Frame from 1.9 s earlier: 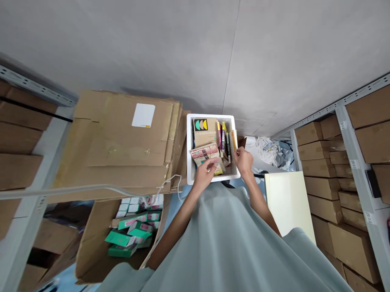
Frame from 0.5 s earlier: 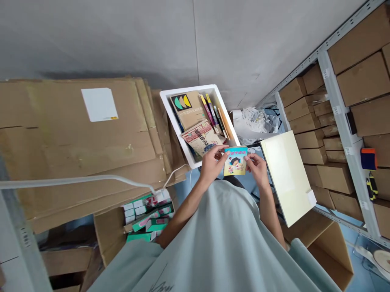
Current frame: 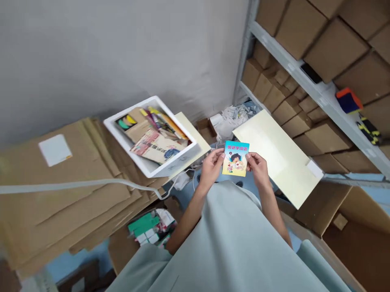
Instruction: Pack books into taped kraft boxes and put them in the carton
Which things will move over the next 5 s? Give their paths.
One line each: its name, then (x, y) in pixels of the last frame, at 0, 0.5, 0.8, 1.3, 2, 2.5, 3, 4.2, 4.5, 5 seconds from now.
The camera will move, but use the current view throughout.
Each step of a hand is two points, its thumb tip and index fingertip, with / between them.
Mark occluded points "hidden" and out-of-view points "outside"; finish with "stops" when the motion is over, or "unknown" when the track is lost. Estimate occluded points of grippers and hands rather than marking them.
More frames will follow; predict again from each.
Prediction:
small blue and yellow children's book: (236, 158) (293, 173) (299, 164) (303, 137) (301, 132) (307, 132) (315, 135) (312, 136) (312, 138) (311, 141)
left hand: (225, 154)/(225, 151) (296, 171)/(287, 169) (302, 160)/(293, 160) (298, 140)/(298, 139) (299, 126)/(292, 128) (310, 129)/(300, 132) (316, 129)/(310, 131) (313, 129)/(307, 127) (314, 129)/(304, 132) (313, 134)/(303, 136)
right hand: (246, 155)/(246, 158) (310, 176)/(302, 178) (313, 169)/(307, 169) (299, 136)/(298, 139) (311, 129)/(303, 132) (319, 138)/(316, 138) (321, 139)/(315, 139) (323, 139)/(317, 140) (325, 138)/(321, 138) (329, 138)/(323, 140)

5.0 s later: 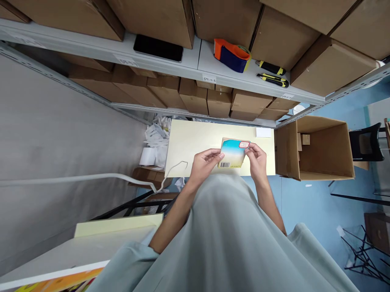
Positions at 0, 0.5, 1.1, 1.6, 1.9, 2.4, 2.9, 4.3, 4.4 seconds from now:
small blue and yellow children's book: (233, 153) (232, 141) (227, 147) (209, 151) (198, 149) (181, 133) (182, 130) stops
translucent white foam wrap sheet: hidden hidden hidden hidden (198, 159) (198, 159) (178, 154) (233, 158) (232, 159)
left hand: (226, 156)/(222, 152) (231, 155)/(230, 150) (213, 150)/(213, 146) (199, 153)/(201, 148) (185, 149)/(187, 146) (170, 139)/(170, 133) (163, 156)/(163, 153) (208, 163)/(208, 163) (209, 164)/(209, 163)
right hand: (244, 146)/(241, 146) (230, 155)/(231, 149) (234, 150)/(231, 151) (218, 150)/(212, 151) (201, 145)/(203, 145) (182, 135)/(185, 132) (219, 150)/(222, 150) (274, 162)/(273, 162) (274, 162)/(273, 162)

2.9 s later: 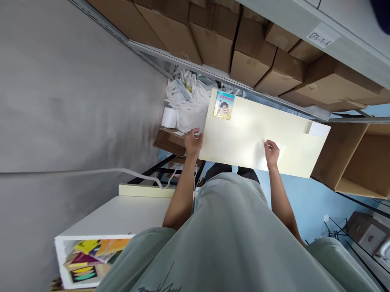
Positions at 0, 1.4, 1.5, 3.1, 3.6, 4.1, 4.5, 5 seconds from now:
small blue and yellow children's book: (224, 105) (224, 105) (224, 105) (227, 102) (278, 152) (303, 159) stops
translucent white foam wrap sheet: (229, 144) (276, 155) (275, 154) (246, 144) stops
left hand: (201, 134)/(200, 130) (248, 153)/(247, 153) (248, 154)/(247, 152) (222, 110)/(220, 117) (269, 155)/(268, 154) (295, 161)/(294, 162) stops
right hand: (265, 143)/(266, 141) (312, 165)/(311, 165) (312, 165)/(311, 165) (227, 123)/(227, 118) (286, 156)/(281, 156) (307, 161)/(302, 161) (307, 162)/(304, 162) (308, 163)/(306, 163)

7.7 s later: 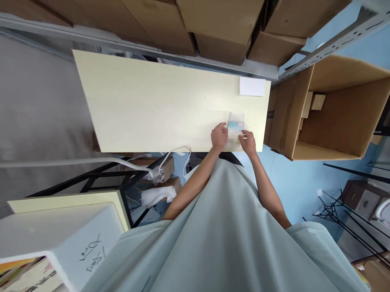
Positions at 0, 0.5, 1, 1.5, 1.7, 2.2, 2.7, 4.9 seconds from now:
translucent white foam wrap sheet: (177, 128) (167, 128) (167, 128) (167, 128) (167, 128) (167, 128) (173, 130) (231, 135)
black and yellow utility knife: hidden outside outside outside (233, 39) (232, 135) (236, 130) (244, 121)
left hand: (226, 129)/(227, 124) (228, 103)/(230, 94) (235, 5)/outside outside (231, 54)/(230, 58) (230, 137)/(231, 139) (225, 133)/(227, 129) (226, 108)/(228, 108)
right hand: (239, 134)/(240, 131) (248, 101)/(249, 94) outside outside (239, 54)/(238, 35) (229, 140)/(232, 135) (234, 137)/(238, 131) (244, 130)/(247, 115)

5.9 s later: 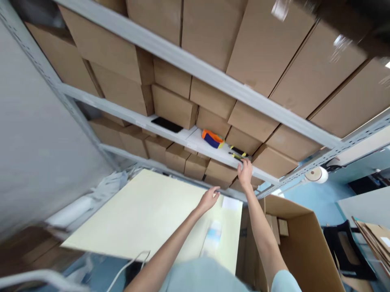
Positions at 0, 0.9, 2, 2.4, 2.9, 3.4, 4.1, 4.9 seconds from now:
small blue and yellow children's book: (213, 237) (218, 240) (167, 216) (134, 202) (109, 210) (117, 203) (135, 197) (137, 190)
translucent white foam wrap sheet: (213, 237) (218, 239) (167, 213) (135, 198) (112, 204) (120, 198) (136, 194) (137, 188)
black and yellow utility knife: (238, 158) hidden (246, 161) stops
left hand: (220, 194)/(222, 189) (213, 257)/(214, 249) (161, 215)/(161, 213) (138, 219)/(149, 212) (104, 204)/(123, 205) (106, 197)/(123, 200) (122, 197)/(130, 191) (113, 203)/(121, 194)
right hand: (240, 166)/(239, 162) (218, 243)/(220, 248) (169, 217)/(182, 210) (131, 212)/(137, 213) (121, 207)/(124, 214) (131, 200)/(146, 197) (139, 193)/(147, 193) (141, 197)/(147, 197)

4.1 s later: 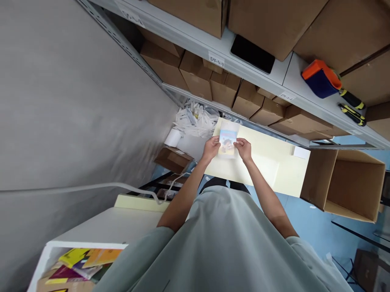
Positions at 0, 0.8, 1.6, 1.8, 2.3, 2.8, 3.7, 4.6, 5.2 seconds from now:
small blue and yellow children's book: (227, 143) (223, 135) (225, 136) (225, 136) (225, 136) (225, 136) (225, 136) hidden hidden
translucent white foam wrap sheet: (228, 140) (223, 133) (226, 135) (226, 135) (226, 135) (226, 135) (226, 135) hidden hidden
flattened kraft box with white label: hidden hidden outside outside outside outside outside (225, 266) (268, 176)
left hand: (221, 144)/(222, 138) (215, 146)/(215, 139) (229, 225)/(221, 217) (227, 252)/(217, 243) outside outside outside outside (237, 196)/(233, 187)
right hand: (233, 142)/(236, 140) (233, 144)/(234, 142) (228, 234)/(221, 225) (225, 263)/(217, 254) outside outside outside (270, 247)/(275, 214) (304, 190)/(302, 182)

